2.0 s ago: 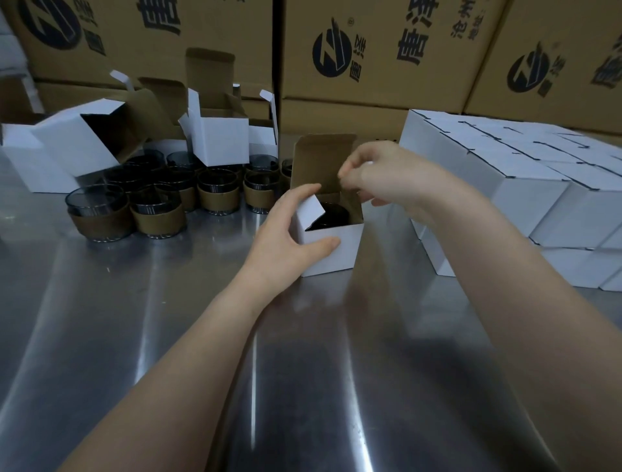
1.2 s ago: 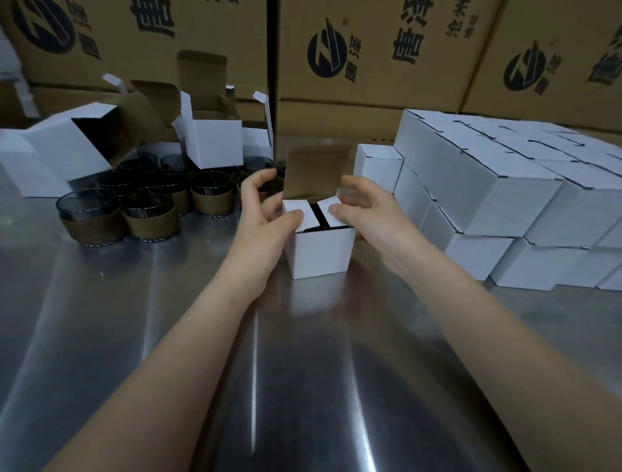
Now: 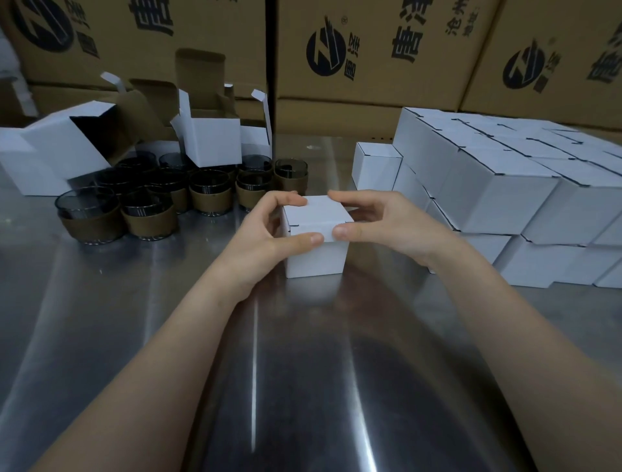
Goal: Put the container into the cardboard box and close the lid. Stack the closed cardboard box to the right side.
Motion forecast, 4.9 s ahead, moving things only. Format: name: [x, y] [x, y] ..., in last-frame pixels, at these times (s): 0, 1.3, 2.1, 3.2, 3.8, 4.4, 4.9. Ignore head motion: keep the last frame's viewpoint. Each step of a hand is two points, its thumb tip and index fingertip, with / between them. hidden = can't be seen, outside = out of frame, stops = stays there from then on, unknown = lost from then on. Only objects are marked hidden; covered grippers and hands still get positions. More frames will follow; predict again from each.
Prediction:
small white cardboard box: [316, 237] [318, 238] [316, 236] [346, 194] [371, 180] [383, 174] [383, 174]
left hand: [318, 239]/[307, 205] [313, 215]/[309, 204] [316, 221]/[312, 191] [345, 253]/[354, 256] [392, 296]/[393, 300] [371, 270]/[369, 275] [303, 251]/[298, 264]
right hand: [334, 232]/[328, 197] [333, 209]/[326, 198] [329, 220]/[323, 194] [372, 194]/[366, 184] [400, 178]/[391, 174] [325, 167]/[321, 151] [232, 137]/[218, 105]

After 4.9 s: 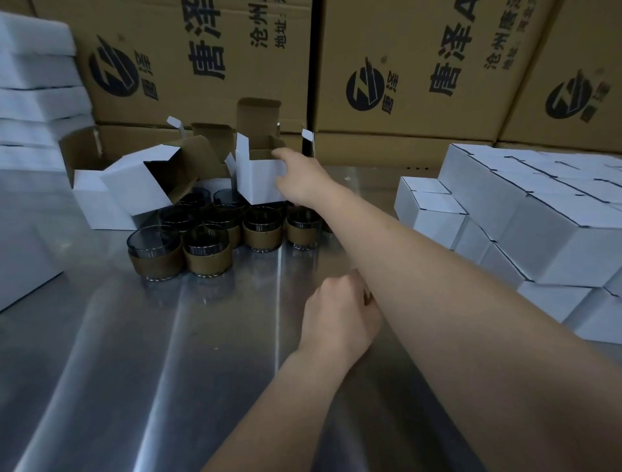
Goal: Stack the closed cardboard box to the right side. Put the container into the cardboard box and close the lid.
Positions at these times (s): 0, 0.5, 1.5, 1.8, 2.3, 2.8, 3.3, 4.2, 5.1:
small white cardboard box: [262, 175] [281, 175] [290, 230] [271, 235] [277, 236] [310, 245] [345, 258] [364, 267] [372, 272]
glass cup with brown sleeve: [303, 228] [303, 228] [309, 226] [311, 225] [314, 225] [383, 210] [386, 216] [371, 226] [364, 251]
left hand: [361, 296]/[360, 312] [337, 264]/[333, 232] [319, 253]/[247, 203] [297, 253]/[228, 211] [303, 256]/[235, 212] [336, 260]/[264, 207] [369, 273]/[306, 214] [374, 286]/[328, 216] [383, 292]/[336, 216]
right hand: [287, 178]/[274, 147] [298, 166]/[296, 165] [360, 208]/[349, 196] [297, 230]/[312, 199] [299, 223]/[319, 196] [393, 192]/[380, 192] [385, 217]/[379, 186] [372, 243]/[355, 196] [379, 259]/[344, 237]

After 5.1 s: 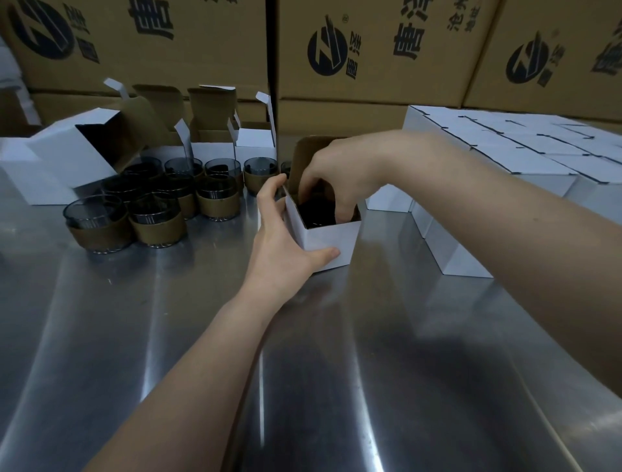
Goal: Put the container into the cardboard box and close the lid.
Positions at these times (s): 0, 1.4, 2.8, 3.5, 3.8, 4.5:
glass cup with brown sleeve: [318, 212] [330, 214] hidden hidden hidden hidden
left hand: [336, 251]/[285, 177] [319, 210]/[317, 187] [294, 212]/[312, 202] [330, 225]/[315, 199] [323, 214]/[314, 198] [321, 217]/[316, 201]
right hand: [332, 219]/[298, 199] [339, 194]/[348, 174] [354, 205]/[327, 196] [337, 228]/[329, 198] [337, 221]/[331, 197] [338, 207]/[329, 200]

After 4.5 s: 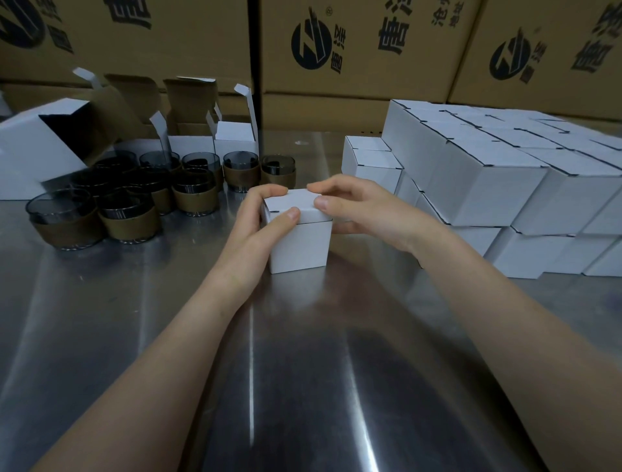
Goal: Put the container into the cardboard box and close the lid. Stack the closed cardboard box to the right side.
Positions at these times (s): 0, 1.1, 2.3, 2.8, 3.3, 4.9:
small white cardboard box: [299, 232] [298, 231] [298, 231] [298, 226] [308, 216] [388, 188]
left hand: [295, 210]/[292, 194] [294, 217]/[291, 191] [288, 217]/[302, 204] [294, 205]/[270, 178] [293, 204]/[290, 190] unknown
right hand: [314, 200]/[306, 194] [310, 214]/[305, 194] [310, 216]/[299, 194] [316, 204]/[295, 181] [295, 213]/[305, 197] unknown

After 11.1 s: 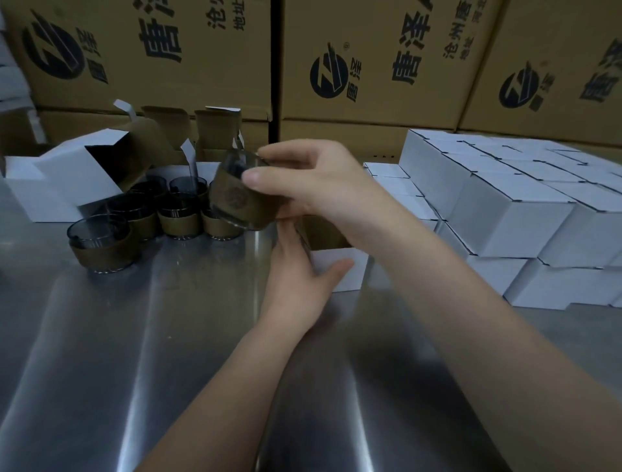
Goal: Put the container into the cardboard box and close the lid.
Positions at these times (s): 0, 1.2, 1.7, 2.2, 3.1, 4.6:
small white cardboard box: [335, 258] [337, 256] [338, 258] [346, 257] [350, 263] [342, 261]
glass cup with brown sleeve: [245, 190] [342, 206] [339, 217] [342, 227] [343, 240] [347, 244]
left hand: [346, 253]/[298, 205] [347, 259]/[305, 207] [349, 260]/[305, 204] [353, 264]/[314, 215] [359, 268]/[318, 214] [321, 230]/[336, 209]
right hand: [247, 180]/[258, 157] [343, 210]/[329, 168] [334, 222]/[327, 190] [344, 238]/[327, 200] [349, 251]/[341, 220] [354, 231]/[354, 194]

